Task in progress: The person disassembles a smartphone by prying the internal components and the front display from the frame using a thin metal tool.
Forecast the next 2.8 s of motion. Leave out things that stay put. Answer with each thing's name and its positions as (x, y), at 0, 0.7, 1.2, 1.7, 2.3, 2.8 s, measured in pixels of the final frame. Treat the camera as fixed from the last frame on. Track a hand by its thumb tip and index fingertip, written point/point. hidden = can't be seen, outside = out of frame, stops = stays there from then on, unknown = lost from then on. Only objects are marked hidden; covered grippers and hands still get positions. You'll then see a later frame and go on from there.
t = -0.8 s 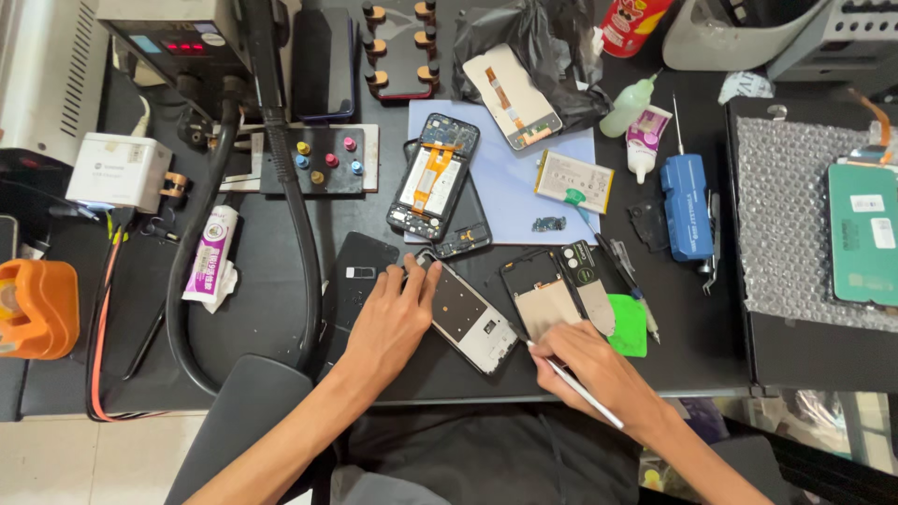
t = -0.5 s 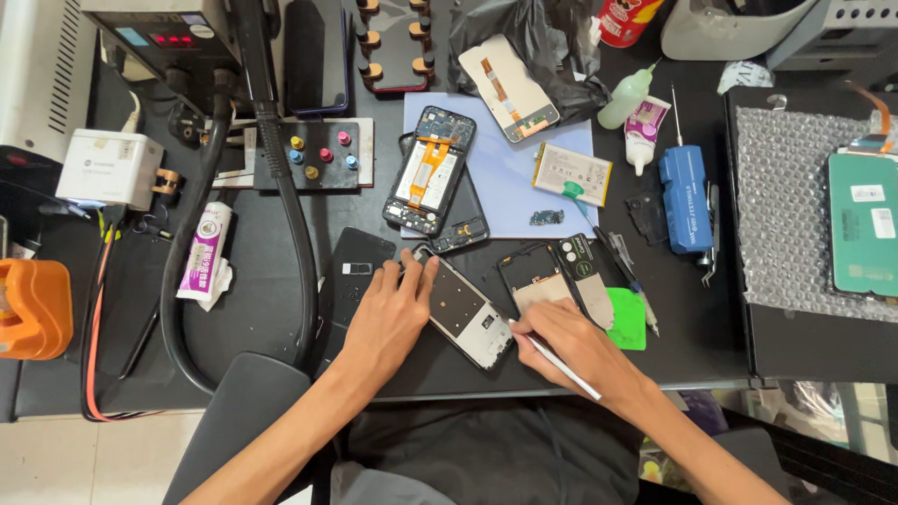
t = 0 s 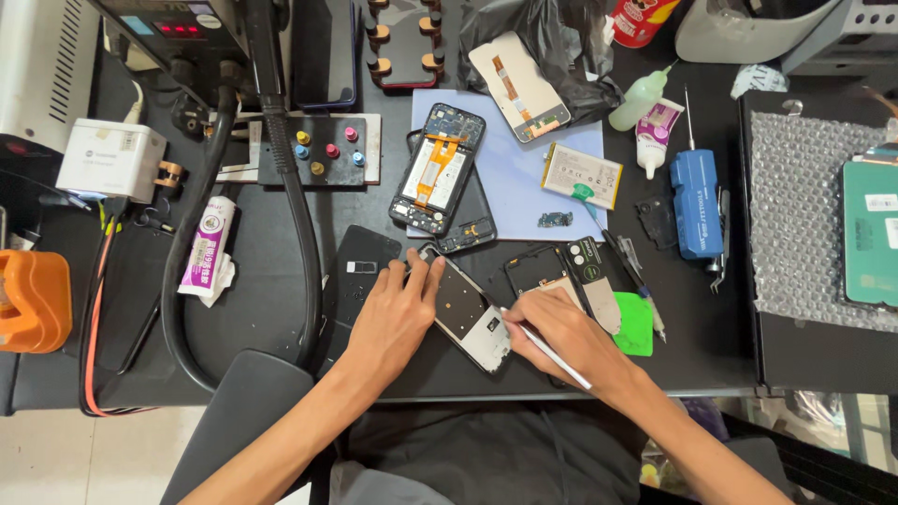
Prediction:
thin silver metal pry tool: (543, 348) (533, 339) (512, 318) (509, 316) (522, 324) (494, 305)
left hand: (411, 300)/(433, 253) (411, 301)/(433, 253) (410, 303)/(433, 253) (413, 304)/(435, 255) (418, 327)/(449, 272) (426, 318)/(434, 280)
right hand: (509, 333)/(517, 320) (504, 330)/(510, 317) (486, 314)/(493, 302) (485, 314)/(491, 300) (494, 314)/(495, 299) (471, 300)/(472, 283)

